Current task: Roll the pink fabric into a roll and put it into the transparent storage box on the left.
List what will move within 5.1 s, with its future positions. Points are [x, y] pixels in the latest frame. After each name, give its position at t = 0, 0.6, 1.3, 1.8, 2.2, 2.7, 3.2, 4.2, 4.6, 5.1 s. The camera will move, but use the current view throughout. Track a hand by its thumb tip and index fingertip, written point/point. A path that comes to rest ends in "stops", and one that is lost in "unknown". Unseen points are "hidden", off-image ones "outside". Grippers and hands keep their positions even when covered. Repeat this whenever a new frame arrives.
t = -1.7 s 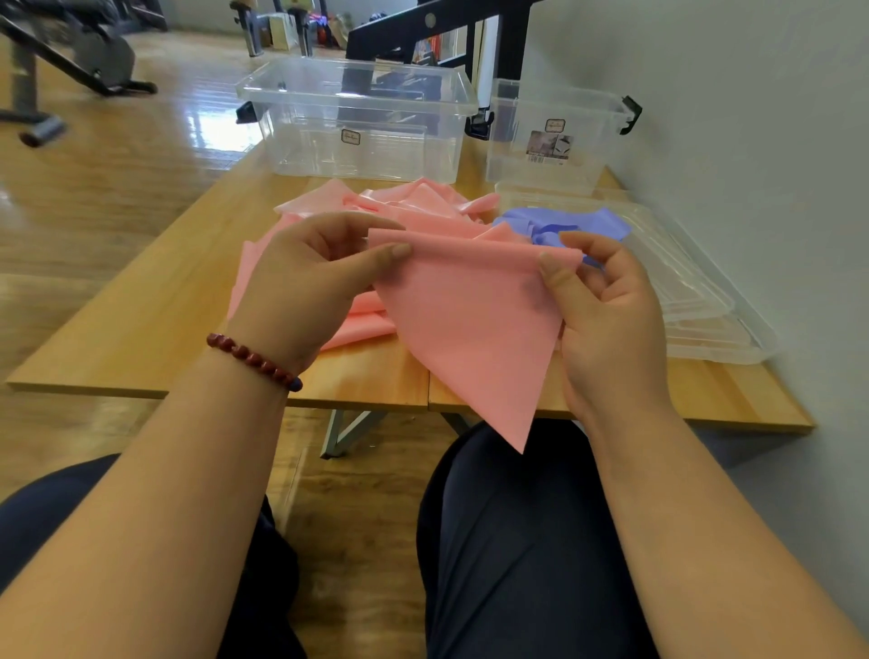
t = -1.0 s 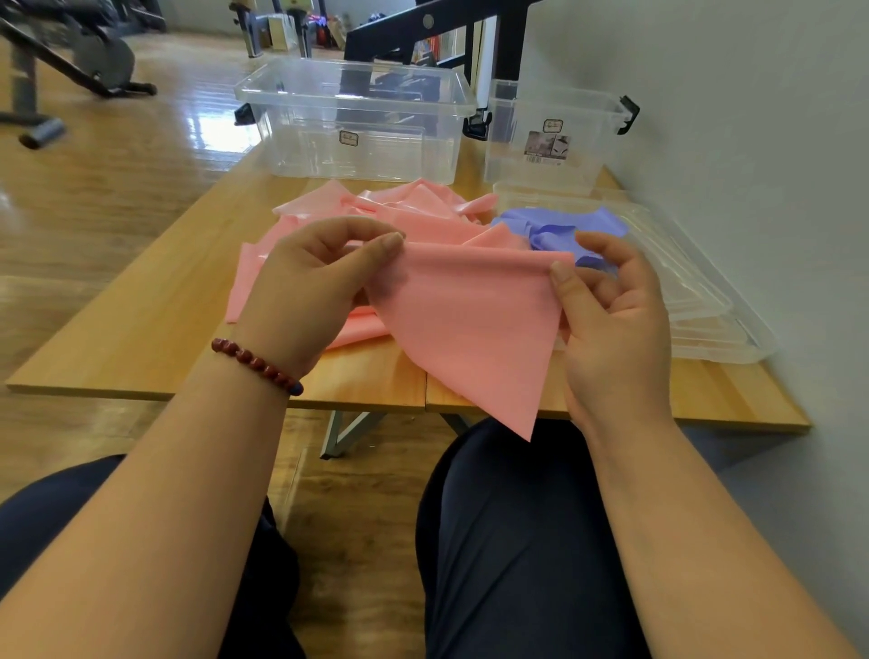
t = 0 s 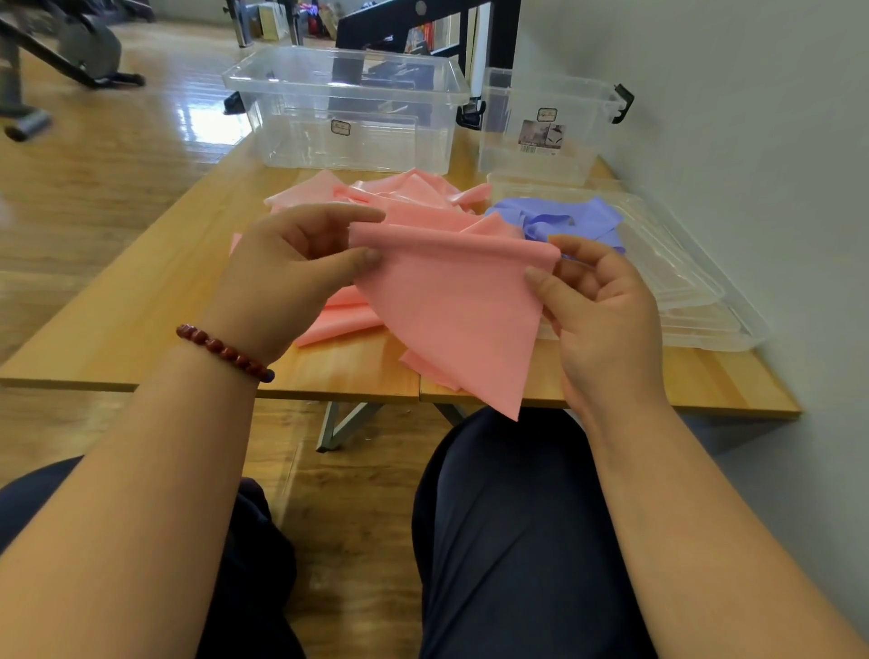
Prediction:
pink fabric band: [456, 296] [462, 296] [465, 303] [471, 305] [463, 297] [472, 300] [468, 300] [471, 300] stops
left hand: [380, 247]/[386, 213] [383, 234]/[390, 208] [386, 242]/[377, 208] [392, 259]/[398, 226] [383, 238]/[392, 225] [390, 252]/[397, 226] [389, 239]/[395, 215] [396, 242]/[401, 223] [397, 246]/[404, 230] [401, 249]/[404, 238]
right hand: [531, 262]/[547, 238] [556, 246]/[564, 236] [551, 264]/[548, 245] [563, 264]/[561, 255] [542, 266]/[552, 242] [559, 258]/[559, 246] [552, 266]/[559, 244] [554, 274]/[554, 255] [561, 269]/[569, 256] [558, 281]/[563, 261]

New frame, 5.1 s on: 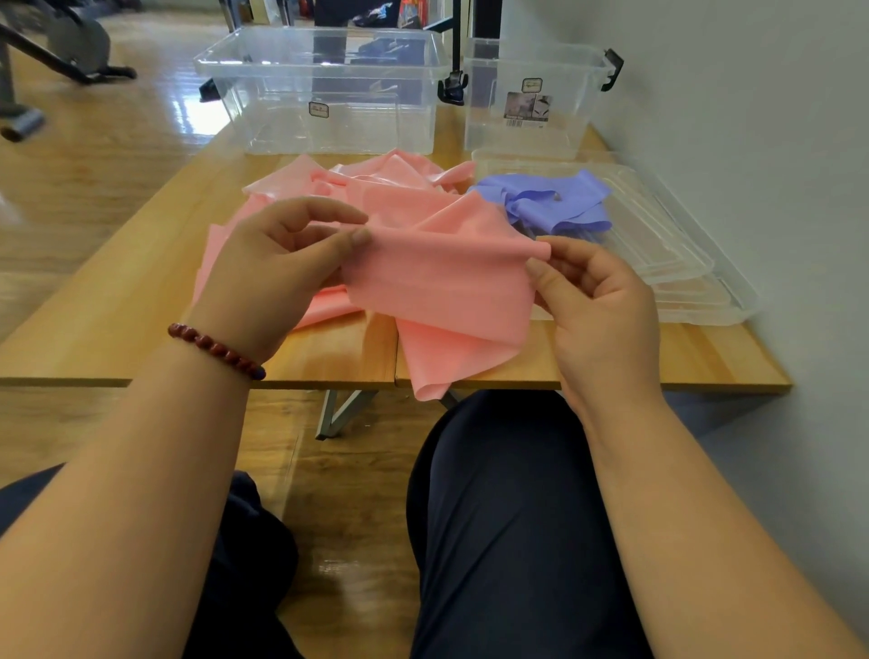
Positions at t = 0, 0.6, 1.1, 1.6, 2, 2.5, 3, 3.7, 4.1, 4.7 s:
left hand: [364, 231]/[366, 220] [364, 230]/[365, 208] [370, 243]/[374, 232] [369, 248]/[369, 219] [368, 236]/[367, 207] [360, 235]/[365, 220] [356, 228]/[353, 192] [352, 224]/[351, 207] [356, 233]/[359, 221] [361, 246]/[360, 210]
right hand: [530, 259]/[536, 238] [521, 264]/[534, 238] [528, 251]/[533, 237] [525, 254]/[533, 240] [530, 248]/[529, 236] [524, 252]/[524, 238] [525, 250]/[527, 215] [522, 230]/[527, 208] [530, 225]/[518, 234] [518, 242]/[518, 229]

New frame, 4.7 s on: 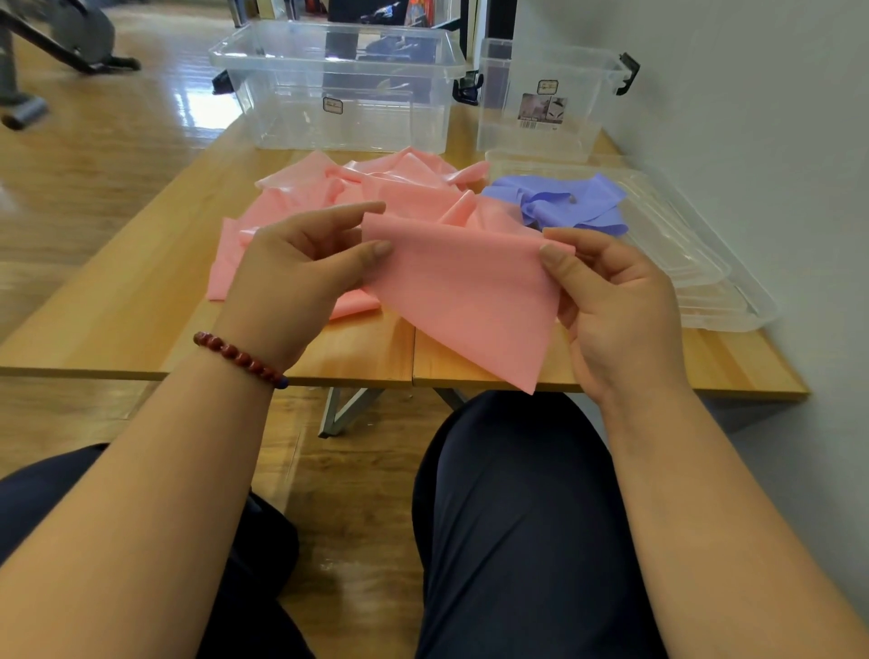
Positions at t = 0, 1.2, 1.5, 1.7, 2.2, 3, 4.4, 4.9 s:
pink fabric band: [467, 283] [469, 280] [469, 279] [467, 277] [466, 272] [469, 264] outside outside
left hand: [386, 243]/[386, 207] [384, 234]/[387, 224] [376, 226]/[379, 203] [388, 236]/[387, 207] [371, 222]/[378, 206] [379, 217]/[376, 197] outside outside
right hand: [543, 243]/[544, 229] [547, 232]/[547, 225] [555, 231]/[545, 234] [553, 232]/[558, 228] [548, 232]/[550, 229] [546, 237]/[554, 228] outside outside

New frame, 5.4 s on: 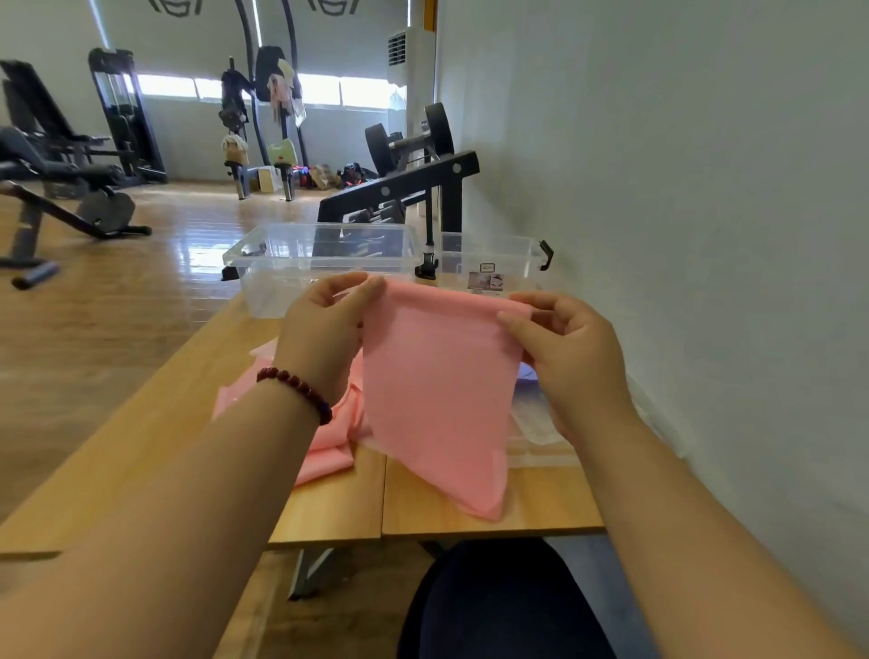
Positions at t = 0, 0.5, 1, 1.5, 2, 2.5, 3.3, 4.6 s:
pink fabric band: [440, 374] [423, 385] [416, 424] [404, 403] [376, 405] [357, 401] [360, 394] [357, 401]
left hand: [378, 280]/[372, 279] [425, 321]/[425, 325] [415, 362]/[428, 351] [378, 338]/[375, 329] [315, 347]/[313, 333] [262, 378]/[253, 374] [261, 394]/[251, 388] [325, 429]/[348, 394]
right hand: [501, 311]/[505, 296] [433, 390]/[441, 367] [430, 330]/[438, 280] [430, 323]/[429, 313] [435, 396]/[448, 363] [405, 461]/[423, 434] [476, 347]/[463, 344] [365, 412]/[349, 381]

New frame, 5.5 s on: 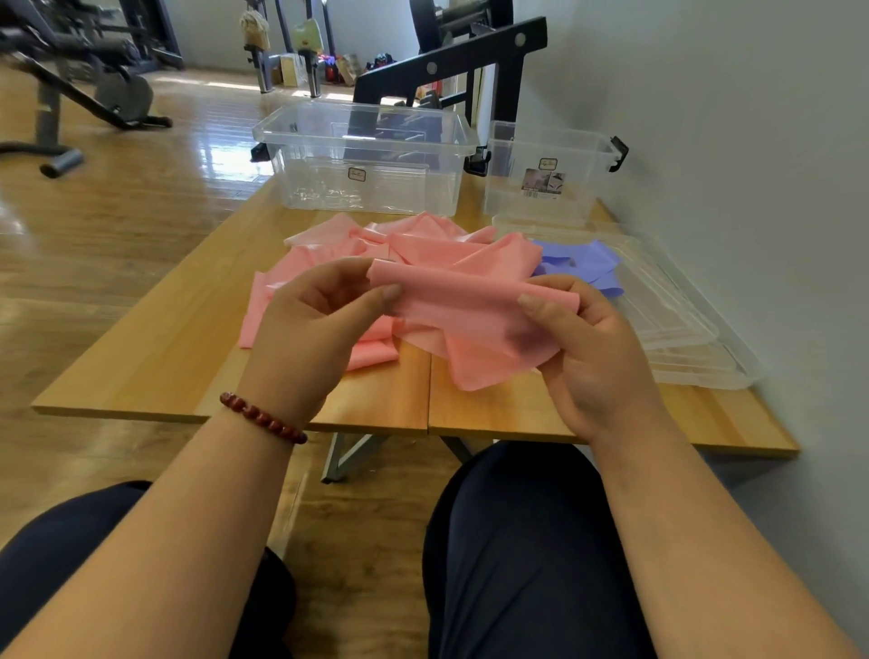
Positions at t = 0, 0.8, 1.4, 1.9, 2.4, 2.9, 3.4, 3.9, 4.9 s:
pink fabric band: [471, 310] [519, 310] [527, 326] [511, 335] [515, 330] [517, 331] [530, 320] [594, 251] [577, 338]
left hand: [393, 291]/[395, 264] [441, 288]/[442, 266] [448, 295]/[437, 248] [435, 289]/[442, 277] [437, 298]/[440, 270] [440, 296]/[430, 262] [465, 299]/[458, 258] [481, 253]/[481, 258] [486, 350]/[492, 342]
right hand: [513, 299]/[516, 293] [593, 282]/[577, 289] [601, 286]/[594, 283] [573, 307]/[573, 290] [588, 305]/[593, 289] [594, 302]/[599, 294] [577, 307]/[585, 290] [698, 242]/[700, 240] [684, 364]/[684, 359]

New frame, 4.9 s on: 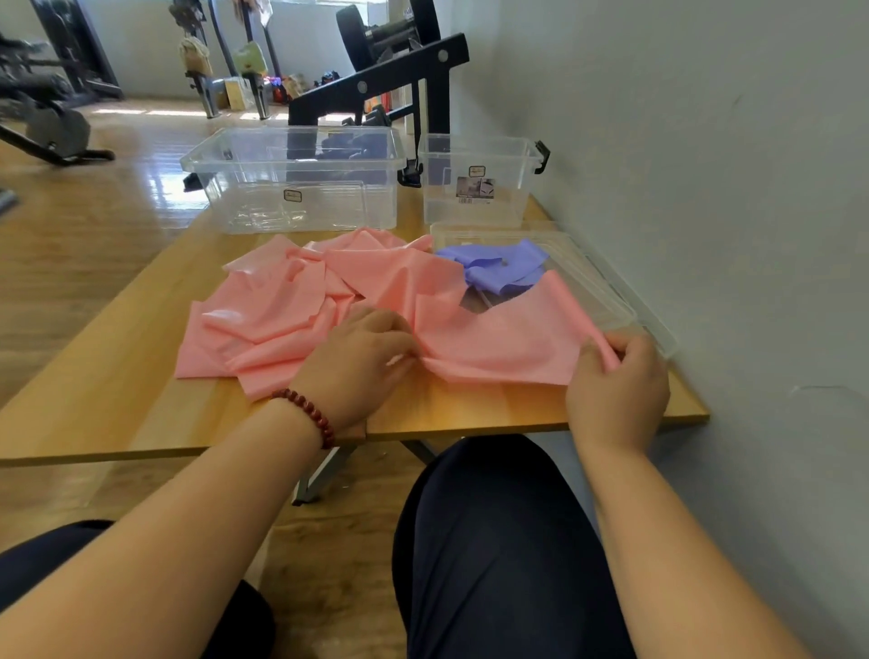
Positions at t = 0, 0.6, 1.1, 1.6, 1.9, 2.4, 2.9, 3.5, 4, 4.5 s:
pink fabric band: [500, 333] [483, 347] [471, 319] [464, 335] [441, 301] [420, 311] [400, 316] [402, 320] [402, 315] [394, 307]
left hand: [415, 354]/[423, 346] [396, 291]/[362, 280] [328, 237]/[331, 253] [313, 260]/[334, 240] [407, 268]/[387, 210] [360, 274]/[361, 245] [340, 277]/[333, 251] [332, 278]/[335, 273] [332, 276]/[335, 258] [319, 263]/[297, 250]
right hand: [598, 347]/[598, 342] [594, 356]/[596, 348] [590, 353]/[595, 347] [561, 327]/[569, 329] [500, 281]/[493, 271] [471, 252]/[470, 267] [444, 277]/[458, 258] [462, 283]/[469, 254] [472, 276]/[464, 278] [448, 291]/[451, 279]

